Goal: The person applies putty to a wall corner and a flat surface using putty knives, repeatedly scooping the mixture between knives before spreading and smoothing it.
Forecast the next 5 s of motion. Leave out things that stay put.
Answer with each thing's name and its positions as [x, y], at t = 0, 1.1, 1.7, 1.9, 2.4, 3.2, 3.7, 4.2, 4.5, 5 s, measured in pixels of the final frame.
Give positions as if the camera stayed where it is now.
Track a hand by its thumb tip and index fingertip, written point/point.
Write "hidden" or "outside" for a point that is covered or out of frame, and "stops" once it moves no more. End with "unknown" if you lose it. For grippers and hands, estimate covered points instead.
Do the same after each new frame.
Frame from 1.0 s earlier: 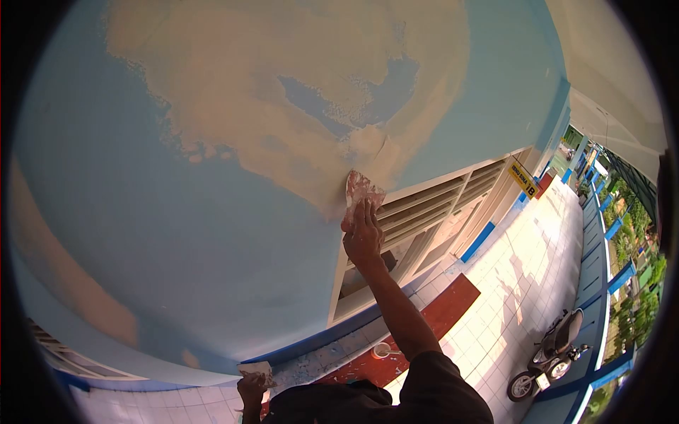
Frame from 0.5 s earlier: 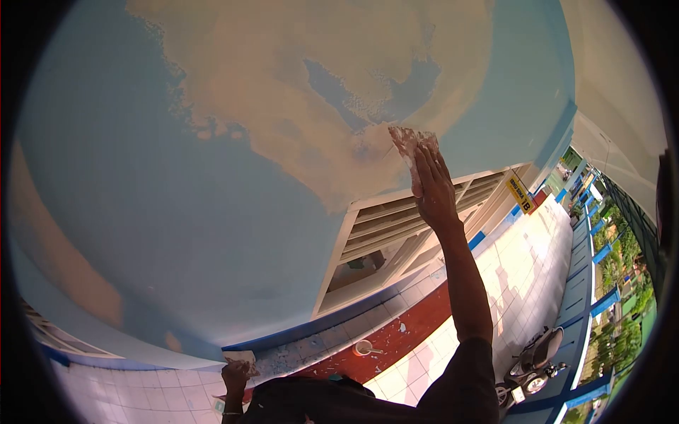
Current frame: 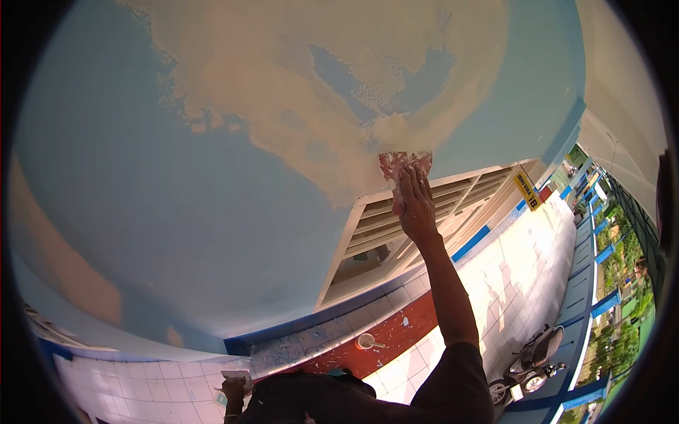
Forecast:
wide red putty scraper: [405, 171] [402, 167] [321, 189] [343, 203] [340, 227] [307, 125] [289, 84] [298, 174] [283, 245] [273, 117]
putty-covered putty knife: [236, 378] [240, 393] [237, 388] [235, 390] [238, 396] [251, 396] [250, 385] [245, 400] [244, 390] [248, 393]
left hand: [245, 378]/[241, 381] [248, 391]/[243, 394] [245, 387]/[241, 391] [244, 389]/[240, 393] [247, 394]/[242, 398] [258, 395]/[257, 398] [255, 385]/[255, 388] [252, 395]/[250, 397] [251, 392]/[249, 393] [255, 398]/[252, 396]
right hand: [401, 196]/[405, 170] [397, 184]/[402, 166] [319, 224]/[323, 192] [333, 221]/[343, 189] [333, 245]/[340, 225] [303, 105]/[311, 95] [294, 129]/[292, 81] [299, 201]/[288, 168] [299, 264]/[287, 238] [293, 154]/[260, 128]

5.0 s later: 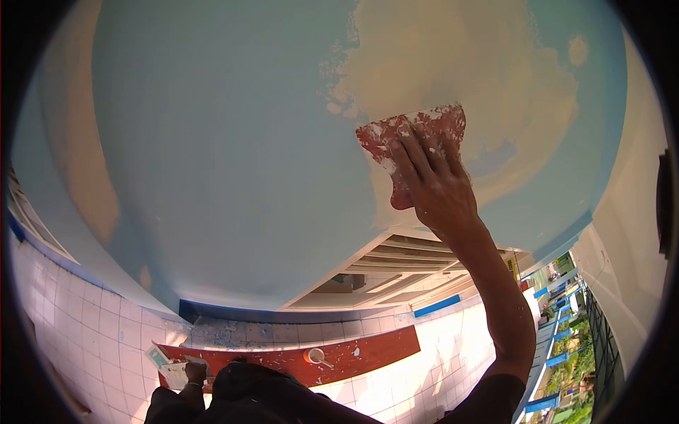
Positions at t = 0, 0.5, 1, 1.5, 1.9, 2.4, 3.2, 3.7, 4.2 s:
wide red putty scraper: [412, 143] [400, 205] [375, 260] [417, 204] [388, 116] [445, 246] [406, 222] [388, 240] [444, 214]
right hand: [410, 177]/[400, 146] [390, 228]/[391, 201] [363, 270]/[377, 255] [416, 208]/[416, 205] [355, 169]/[370, 131] [436, 260]/[445, 246] [389, 244]/[407, 226] [380, 260]/[388, 243] [428, 232]/[444, 213]

